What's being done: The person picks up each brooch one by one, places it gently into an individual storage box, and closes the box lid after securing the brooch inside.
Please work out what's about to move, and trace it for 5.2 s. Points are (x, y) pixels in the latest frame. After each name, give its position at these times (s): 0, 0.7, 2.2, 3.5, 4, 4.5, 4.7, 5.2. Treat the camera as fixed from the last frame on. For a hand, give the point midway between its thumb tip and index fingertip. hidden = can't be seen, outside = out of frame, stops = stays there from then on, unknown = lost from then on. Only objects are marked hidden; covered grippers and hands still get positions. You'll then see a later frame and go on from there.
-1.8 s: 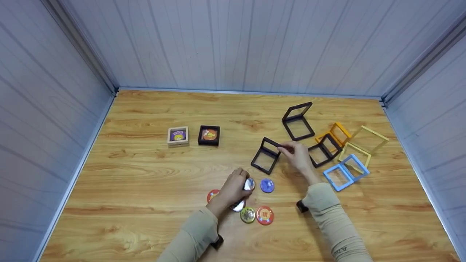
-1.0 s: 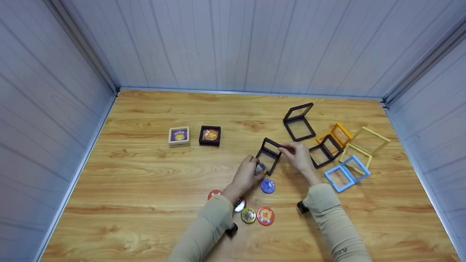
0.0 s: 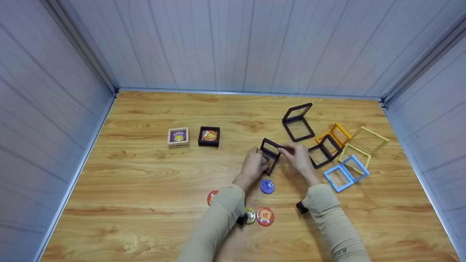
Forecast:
left hand: (264, 158) (263, 157) (252, 164) stops

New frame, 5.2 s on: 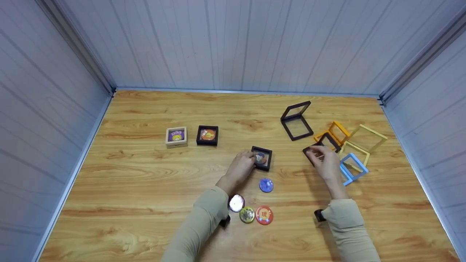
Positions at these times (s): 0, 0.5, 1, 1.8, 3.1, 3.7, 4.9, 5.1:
small black display box: (261, 159) (255, 156) (247, 149) hidden (235, 134) stops
gray-brown round brooch: (261, 159) (255, 156) (247, 149) hidden (236, 134) stops
dark brown display box: (321, 149) (321, 149) (322, 150) (320, 151) (298, 160) (292, 163) (284, 166) (283, 166)
left hand: (253, 161) (248, 156) (240, 150) unknown
right hand: (306, 149) (330, 144) (334, 146) (333, 147) (310, 155) (303, 157) (296, 161) (295, 161)

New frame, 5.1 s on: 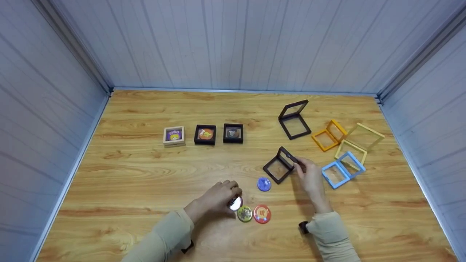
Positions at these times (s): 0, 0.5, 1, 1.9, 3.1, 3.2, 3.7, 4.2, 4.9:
red and teal round brooch: (234, 202) (234, 202) (239, 197) (262, 176) (278, 170) stops
left hand: (237, 204) (236, 205) (241, 197) (263, 174) (277, 166) (278, 166) (278, 166) (276, 166) (264, 170)

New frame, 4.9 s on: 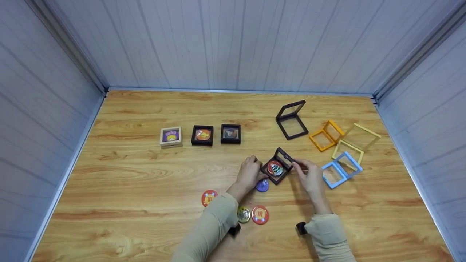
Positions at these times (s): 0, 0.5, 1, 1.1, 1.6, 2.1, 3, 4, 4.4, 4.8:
dark brown display box: (277, 167) (275, 168) (275, 168) (275, 168) (276, 168) (276, 168) (277, 168) (258, 163) (246, 161) (232, 161)
red and teal round brooch: (275, 169) (275, 168) (275, 168) (275, 168) (276, 168) (276, 167) (277, 168) (258, 162) (246, 160) (232, 160)
left hand: (262, 170) (263, 171) (263, 170) (263, 170) (263, 170) (263, 168) (267, 169) (249, 166) (238, 163) (225, 164)
right hand: (291, 160) (286, 164) (279, 173) (277, 174) (275, 178) (275, 178) (292, 172) (344, 162) (352, 165) (352, 165)

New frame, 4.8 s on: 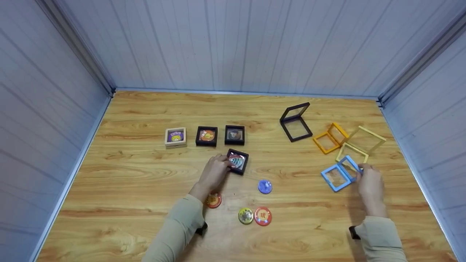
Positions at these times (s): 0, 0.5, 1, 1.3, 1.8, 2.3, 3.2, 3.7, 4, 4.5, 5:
dark brown display box: (236, 162) (221, 163) (204, 164) (194, 165) (182, 167) (174, 167) stops
red and teal round brooch: (236, 161) (221, 162) (204, 164) (194, 165) (182, 166) (174, 167) stops
light blue display box: (341, 173) (328, 173) (312, 173) (304, 173) (293, 174) (286, 175) stops
left hand: (229, 165) (214, 167) (197, 169) (187, 171) (175, 172) (167, 172) (175, 172) (205, 187) (212, 194) (215, 197) (215, 197)
right hand: (357, 167) (343, 166) (325, 164) (317, 164) (305, 164) (298, 164) (293, 166) stops

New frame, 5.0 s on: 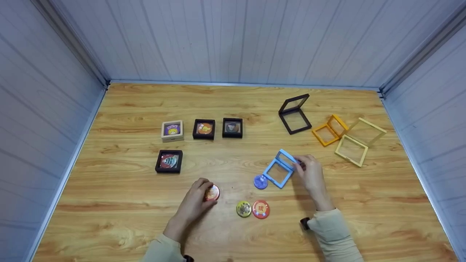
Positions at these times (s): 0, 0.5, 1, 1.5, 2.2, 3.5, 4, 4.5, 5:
red and yellow round brooch: (211, 192) (227, 187) (248, 178) (265, 174) (277, 173) stops
left hand: (213, 191) (229, 185) (250, 176) (266, 171) (278, 170) (272, 171) (267, 172) stops
right hand: (291, 159) (291, 159) (291, 159) (291, 159) (292, 159) (293, 159) (292, 160) (286, 168) (280, 178)

